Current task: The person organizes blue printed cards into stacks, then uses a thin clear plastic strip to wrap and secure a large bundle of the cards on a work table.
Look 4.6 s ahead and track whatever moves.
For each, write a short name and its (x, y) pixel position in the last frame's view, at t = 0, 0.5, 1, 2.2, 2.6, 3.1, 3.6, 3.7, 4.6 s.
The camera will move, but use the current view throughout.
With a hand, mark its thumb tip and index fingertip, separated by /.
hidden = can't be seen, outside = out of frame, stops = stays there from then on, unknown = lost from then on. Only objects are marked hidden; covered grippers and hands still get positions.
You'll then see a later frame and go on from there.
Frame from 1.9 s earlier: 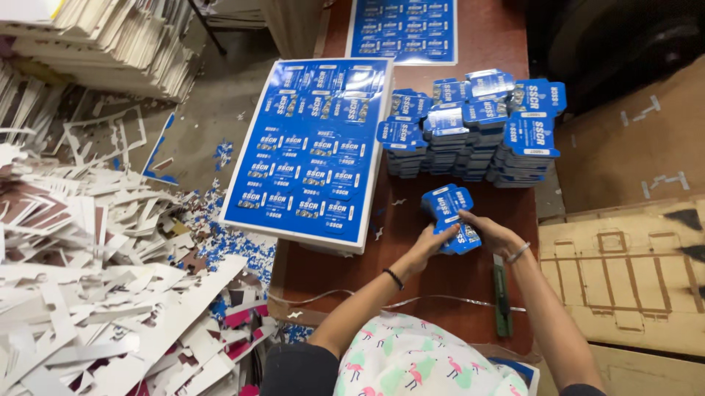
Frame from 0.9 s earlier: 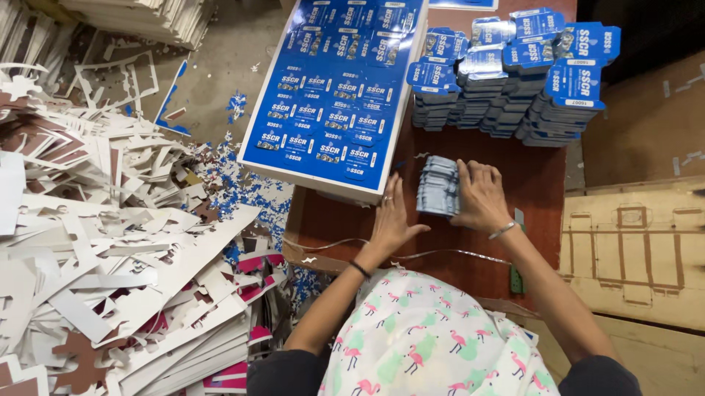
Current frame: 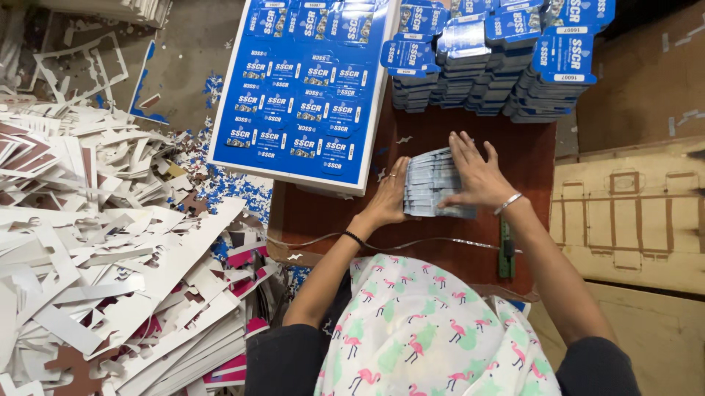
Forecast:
stack of blue printed cards: (436, 185) (440, 189) (442, 194) (443, 204) (441, 205) (436, 206) (433, 205) (433, 202) (427, 205)
small stack of blue printed cards: hidden hidden (429, 162) (432, 153) (434, 148) stops
left hand: (413, 213)/(406, 158) (409, 213)/(422, 171) (411, 219)/(426, 176) (410, 215)/(424, 185) (412, 213)/(420, 187) stops
right hand: (440, 213)/(454, 137) (450, 180)/(445, 152) (449, 168)/(442, 143) (441, 159)/(442, 124) (432, 154)/(443, 121) (435, 195)/(433, 186) (435, 188)/(435, 184) (442, 192)/(435, 184) (430, 183)/(430, 185)

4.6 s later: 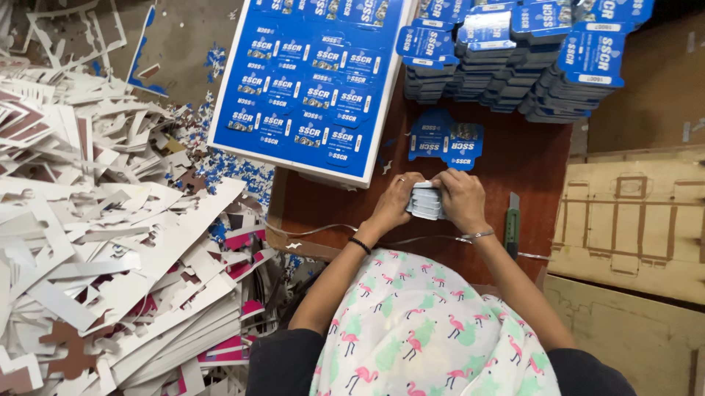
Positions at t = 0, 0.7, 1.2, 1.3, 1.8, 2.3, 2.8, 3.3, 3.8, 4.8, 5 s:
stack of blue printed cards: (432, 201) (437, 206) (434, 206) (433, 204) (432, 211) (432, 212) (443, 217) (431, 210) (426, 204) (439, 208) (438, 205)
left hand: (413, 206)/(423, 180) (414, 210)/(418, 185) (419, 214)/(416, 184) (419, 218)/(417, 185) (421, 220)/(417, 193) (419, 221)/(418, 196) (419, 222)/(417, 197) (403, 228)/(412, 187) (423, 223)/(414, 190) stops
right hand: (437, 179)/(436, 182) (436, 192)/(435, 184) (433, 183)/(434, 183) (434, 182)/(434, 183) (435, 183)/(440, 189) (442, 187)/(439, 190) (524, 216)/(602, 178) (440, 223)/(445, 196) (428, 222)/(442, 189) (446, 233)/(464, 200) (442, 230)/(460, 197)

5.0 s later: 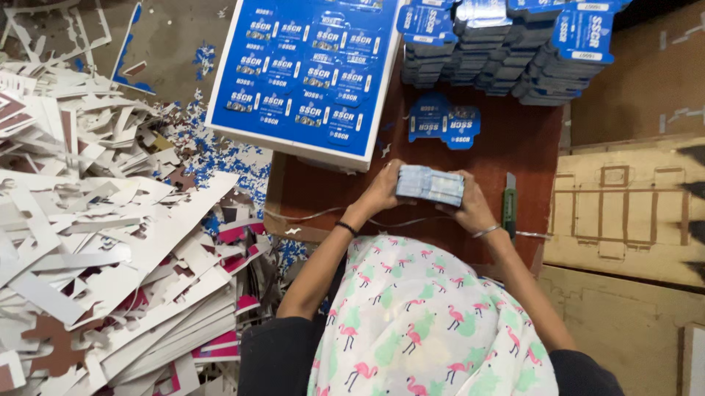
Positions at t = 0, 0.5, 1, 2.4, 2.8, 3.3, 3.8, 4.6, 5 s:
stack of blue printed cards: (430, 185) (447, 215) (438, 215) (431, 216) stops
small stack of blue printed cards: (444, 121) (444, 121) (444, 121) (444, 121) (441, 120) (446, 134) (437, 134) (465, 195) (429, 203)
left hand: (416, 202)/(405, 169) (443, 194)/(428, 189) (442, 194)/(430, 172) (425, 146)/(395, 133) (419, 132)/(400, 116) (413, 150)/(422, 107) (407, 152)/(417, 107) (397, 183)/(399, 164) (395, 192)/(400, 178)
right hand: (436, 205)/(453, 172) (455, 232)/(448, 225) (459, 244)/(450, 248) (486, 126)/(487, 128) (457, 131)/(461, 117) (454, 168)/(476, 108) (437, 159)/(458, 110) (464, 191)/(466, 204) (430, 198)/(443, 208)

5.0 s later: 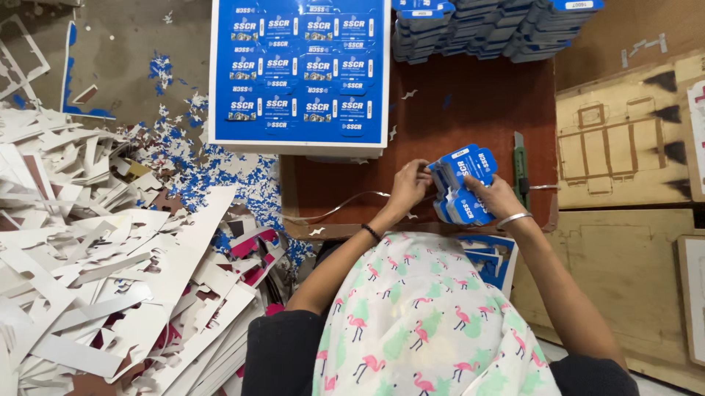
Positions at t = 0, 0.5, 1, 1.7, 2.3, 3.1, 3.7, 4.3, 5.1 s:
stack of blue printed cards: (457, 191) (460, 191) (459, 188) (463, 186) (465, 190) (455, 187) (458, 177) stops
left hand: (424, 178)/(427, 163) (422, 173)/(430, 164) (435, 191)/(447, 209) (451, 154)/(411, 131) (469, 180)/(447, 168) (462, 180)/(443, 166) (442, 116)/(430, 139) (441, 124)/(441, 142) outside
right hand: (466, 178)/(476, 184) (456, 184)/(479, 191) (481, 186)/(484, 193) (515, 210)/(475, 209) (483, 205)/(468, 199) (472, 204)/(463, 199) (522, 193)/(510, 186) (499, 128)/(478, 166) (466, 4)/(435, 28)

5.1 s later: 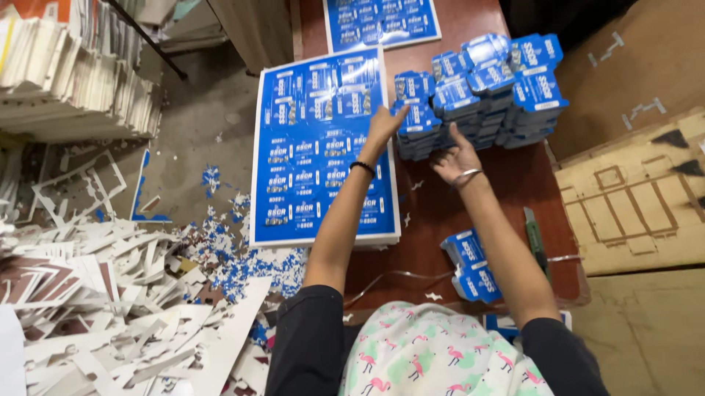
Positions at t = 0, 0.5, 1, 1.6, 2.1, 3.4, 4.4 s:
thick stack of blue printed cards: (416, 107) (417, 102) (417, 108) (421, 116) (416, 117) (478, 170) (484, 180)
left hand: (410, 105)/(386, 110) (417, 114)/(394, 117) (419, 122)/(395, 127) (420, 129)/(398, 133) (367, 133)/(378, 142) (437, 148)/(420, 118) (473, 216)/(455, 156)
right hand: (453, 124)/(431, 140) (431, 111)/(425, 119) (429, 124)/(429, 124) (428, 132)/(425, 129) (427, 125)/(424, 123) (515, 198)/(496, 171) (500, 212)/(502, 161)

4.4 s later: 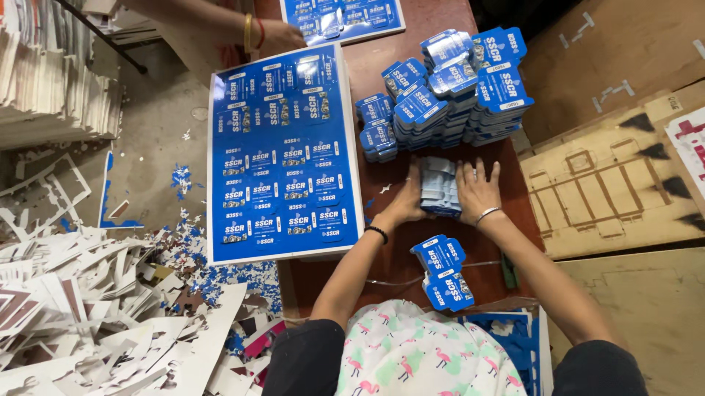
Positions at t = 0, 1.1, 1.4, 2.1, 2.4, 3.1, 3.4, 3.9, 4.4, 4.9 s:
thick stack of blue printed cards: (439, 187) (426, 191) (442, 191) (446, 181) (445, 182) (454, 183) (462, 185) (465, 182) (465, 186) (458, 185)
left hand: (436, 217)/(414, 159) (422, 221)/(404, 168) (427, 224)/(406, 169) (439, 222)/(414, 164) (446, 221)/(424, 160) (452, 215)/(437, 153) (457, 217)/(444, 157) (464, 210)/(448, 169) (467, 211)/(447, 170) (460, 203)/(444, 166)
right hand: (461, 214)/(460, 163) (430, 220)/(434, 161) (465, 220)/(468, 158) (455, 203)/(462, 150) (448, 207)/(452, 154) (465, 211)/(475, 148) (457, 166)/(459, 158) (456, 158)/(461, 150) (461, 164)/(465, 147) (567, 170)/(562, 161)

